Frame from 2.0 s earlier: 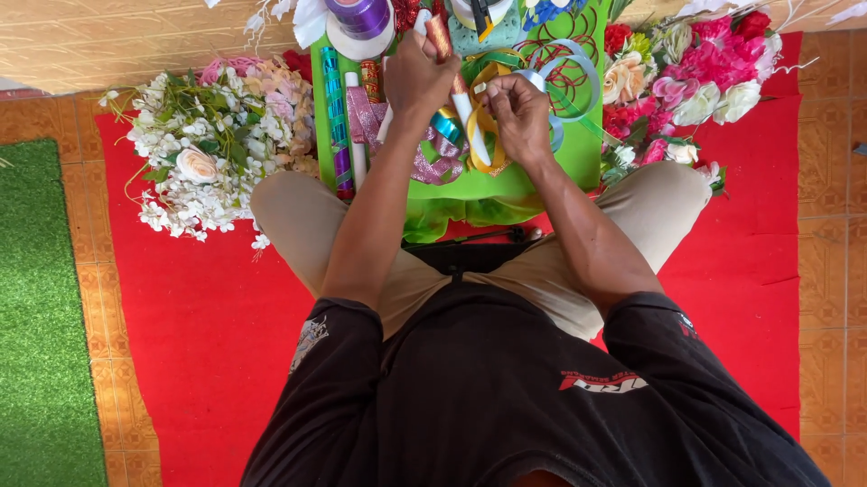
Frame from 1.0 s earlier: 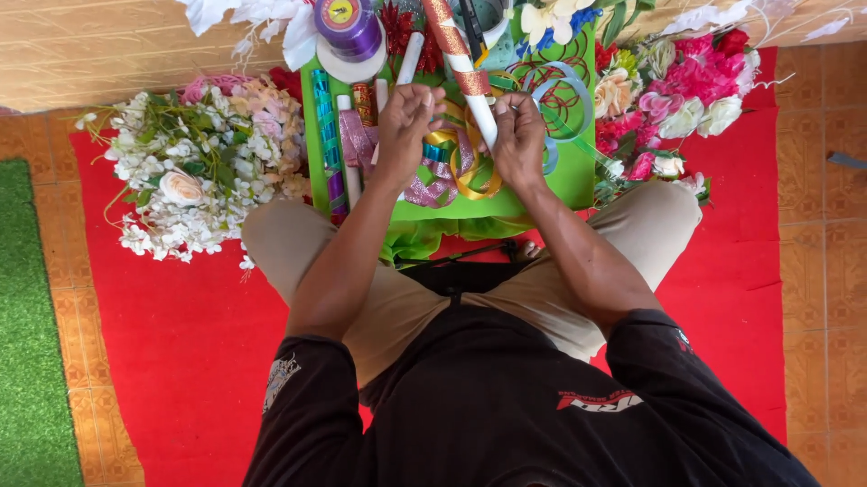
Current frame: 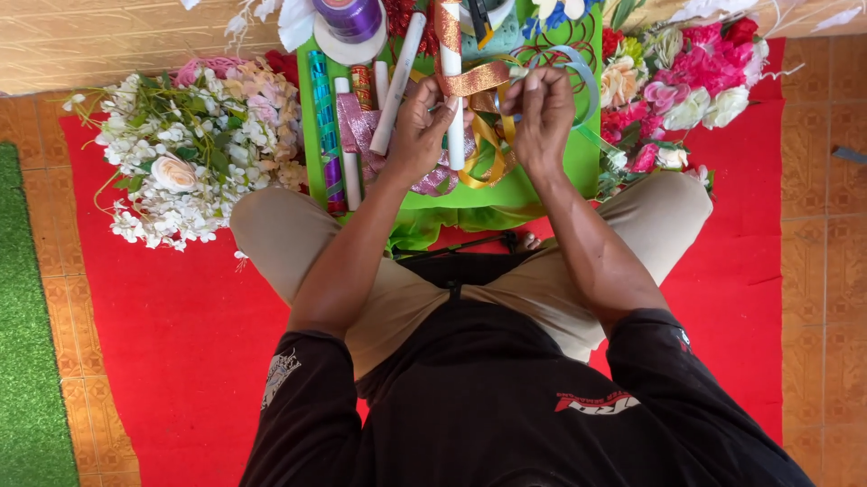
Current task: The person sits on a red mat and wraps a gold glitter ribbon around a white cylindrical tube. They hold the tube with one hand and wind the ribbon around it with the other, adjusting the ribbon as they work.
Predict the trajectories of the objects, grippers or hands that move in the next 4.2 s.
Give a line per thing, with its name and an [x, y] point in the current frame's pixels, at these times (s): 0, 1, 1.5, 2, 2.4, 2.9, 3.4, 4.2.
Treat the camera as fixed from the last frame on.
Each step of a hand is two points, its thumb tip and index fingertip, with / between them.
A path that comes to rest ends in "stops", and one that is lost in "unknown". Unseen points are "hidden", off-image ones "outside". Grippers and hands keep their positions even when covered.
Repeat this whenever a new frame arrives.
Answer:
gold glitter ribbon: [469, 78] [437, 71] [439, 71] [432, 63] [435, 53] [440, 47] [443, 55] [439, 57]
left hand: [458, 103]/[459, 95] [439, 88]/[441, 73] [437, 86]/[439, 71] [435, 86]/[438, 70] [444, 93]/[447, 79] stops
right hand: [535, 77]/[527, 83] [484, 109]/[480, 110] [512, 81]/[505, 87] [525, 45]/[515, 46] [524, 43]/[521, 49] [516, 35]/[510, 24] [511, 28]/[500, 16] [519, 52]/[516, 56]

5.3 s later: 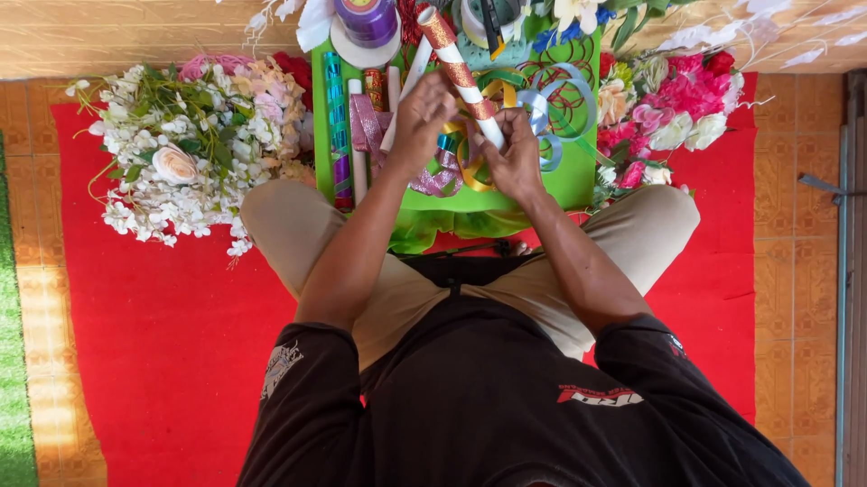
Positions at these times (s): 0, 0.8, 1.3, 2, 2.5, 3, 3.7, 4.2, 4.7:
white cylindrical tube: [462, 78] [448, 92] stops
gold glitter ribbon: [455, 68] [436, 81] [432, 84] [434, 85] [431, 76] stops
left hand: [456, 99]/[457, 76] [411, 75]/[416, 57] [407, 67]/[407, 48] [410, 72]/[405, 60] [403, 70]/[406, 67] [414, 73]/[416, 61] [420, 76]/[419, 57] [421, 74]/[421, 59] [424, 76]/[414, 65]

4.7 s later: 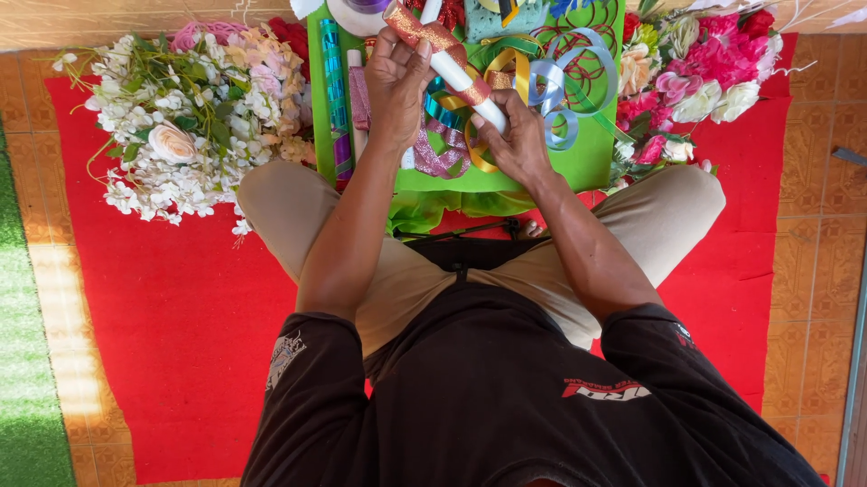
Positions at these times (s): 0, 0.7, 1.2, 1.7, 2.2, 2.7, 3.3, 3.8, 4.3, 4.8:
white cylindrical tube: [447, 68] [445, 67] [471, 116] [475, 124] [473, 121] [469, 129] [460, 110] [448, 96] [459, 82] [473, 86]
gold glitter ribbon: [435, 43] [421, 36] [472, 71] [488, 80] [497, 76] [487, 74] [475, 65] [440, 45] [447, 40] [460, 46]
left hand: [428, 48]/[417, 35] [428, 49]/[408, 23] [471, 87]/[467, 55] [493, 104]/[482, 72] [483, 84]/[485, 72] [485, 88]/[483, 86] [453, 63]/[473, 54] [428, 52]/[444, 56] [445, 55]/[457, 37] [463, 66]/[475, 56]
right hand: [474, 117]/[486, 97] [479, 115]/[502, 70] [506, 100]/[503, 66] [504, 93]/[509, 98] [514, 85]/[517, 93] [497, 92]/[504, 101] [508, 87]/[523, 71] [454, 137]/[448, 115] [461, 131]/[474, 101] [474, 122]/[486, 68]

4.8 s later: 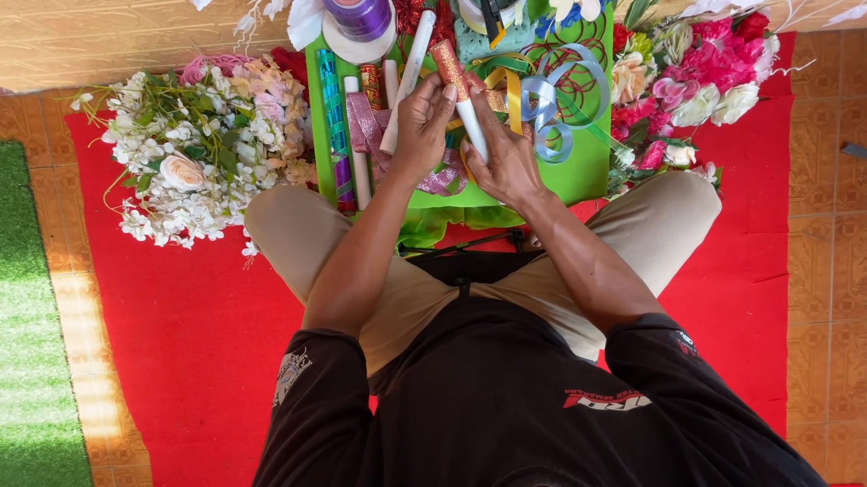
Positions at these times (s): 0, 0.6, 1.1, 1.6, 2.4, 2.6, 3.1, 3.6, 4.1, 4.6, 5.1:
white cylindrical tube: [465, 107] [459, 108] [459, 106] [464, 105] [470, 87] [471, 81] [467, 91] [469, 88] [472, 95] [466, 91] [463, 98]
gold glitter ribbon: [450, 70] [442, 73] [442, 72] [448, 73] [453, 57] [455, 50] [450, 63] [452, 59] [456, 68] [449, 64] [443, 74]
left hand: [453, 90]/[465, 79] [449, 88]/[455, 79] [447, 88]/[453, 69] [457, 101]/[459, 68] [465, 94]/[458, 75] [468, 92]/[460, 72] [463, 97]/[459, 84] [458, 94]/[463, 86] [464, 100]/[469, 97] [461, 102]/[466, 98] [463, 108]/[471, 91]
right hand: [469, 141]/[477, 90] [466, 138]/[472, 97] [459, 141]/[473, 94] [465, 141]/[476, 93] [479, 123]/[480, 78] [480, 118]/[484, 75] [481, 130]/[484, 83] [477, 126]/[493, 79] [470, 124]/[482, 83] stops

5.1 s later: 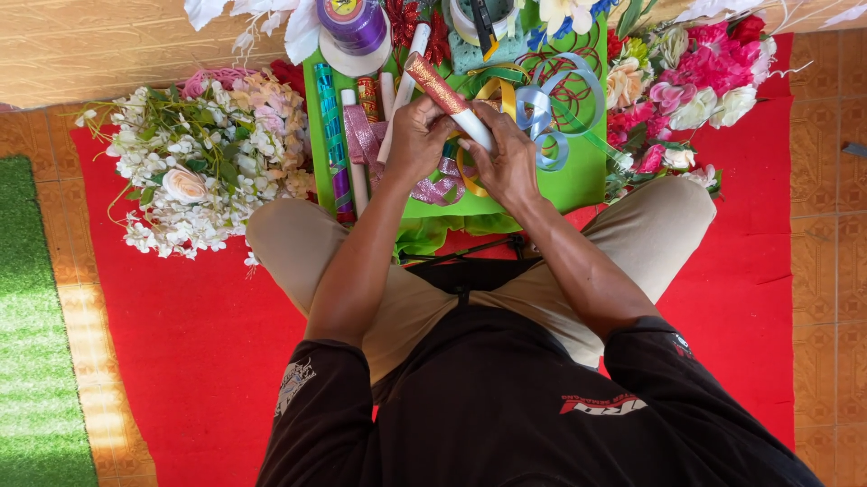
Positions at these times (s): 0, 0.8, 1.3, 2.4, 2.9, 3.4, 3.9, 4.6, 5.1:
white cylindrical tube: [457, 108] [462, 103] [457, 95] [457, 91] [460, 85] [458, 85] [460, 92] [442, 109] [442, 109]
gold glitter ribbon: [436, 85] [447, 77] [438, 65] [435, 61] [441, 56] [440, 58] [447, 62] [420, 84] [419, 81]
left hand: [457, 118]/[464, 101] [470, 120]/[468, 100] [453, 113]/[456, 92] [455, 107]/[456, 89] [457, 108]/[458, 86] [465, 110]/[460, 86] [469, 115]/[468, 91] [431, 87]/[427, 67] [443, 94]/[426, 63]
right hand: [464, 135]/[476, 95] [459, 142]/[482, 93] [469, 144]/[474, 97] [474, 134]/[483, 95] [473, 130]/[482, 95] [471, 132]/[482, 97] [467, 138]/[472, 92] [461, 145]/[460, 105] [463, 145]/[460, 106]

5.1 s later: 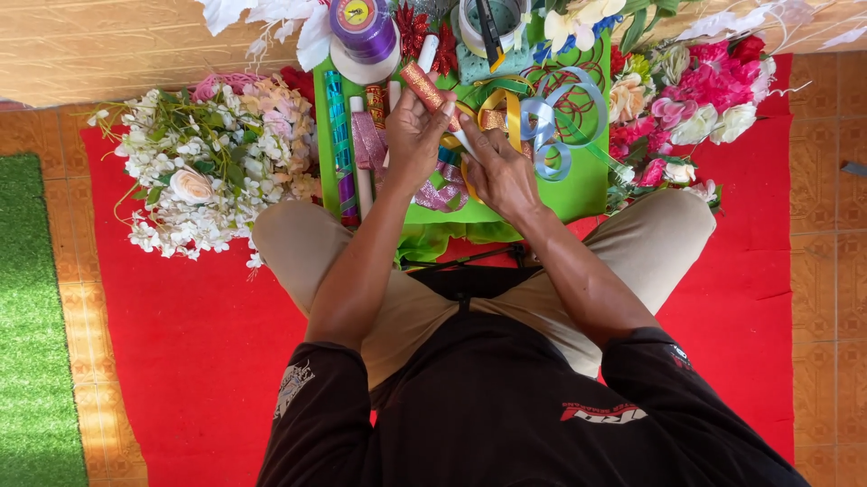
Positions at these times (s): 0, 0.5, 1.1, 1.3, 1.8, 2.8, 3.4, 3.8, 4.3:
white cylindrical tube: [450, 119] [451, 122] [452, 122] [455, 115] [468, 82] [454, 103] stops
gold glitter ribbon: [428, 92] [432, 100] [432, 100] [434, 92] [443, 63] [431, 88] stops
left hand: [451, 105]/[435, 75] [427, 96]/[427, 75] [444, 105]/[430, 81] [445, 98]/[431, 70] [450, 71]/[441, 56] [444, 94]/[433, 72] [442, 90]/[439, 78] stops
right hand: [469, 155]/[467, 117] [469, 155]/[468, 120] [474, 154]/[472, 121] [478, 149]/[477, 115] [500, 109]/[483, 73] [481, 128]/[471, 95] [479, 129]/[473, 93] [480, 128]/[476, 95] [484, 123]/[477, 96]

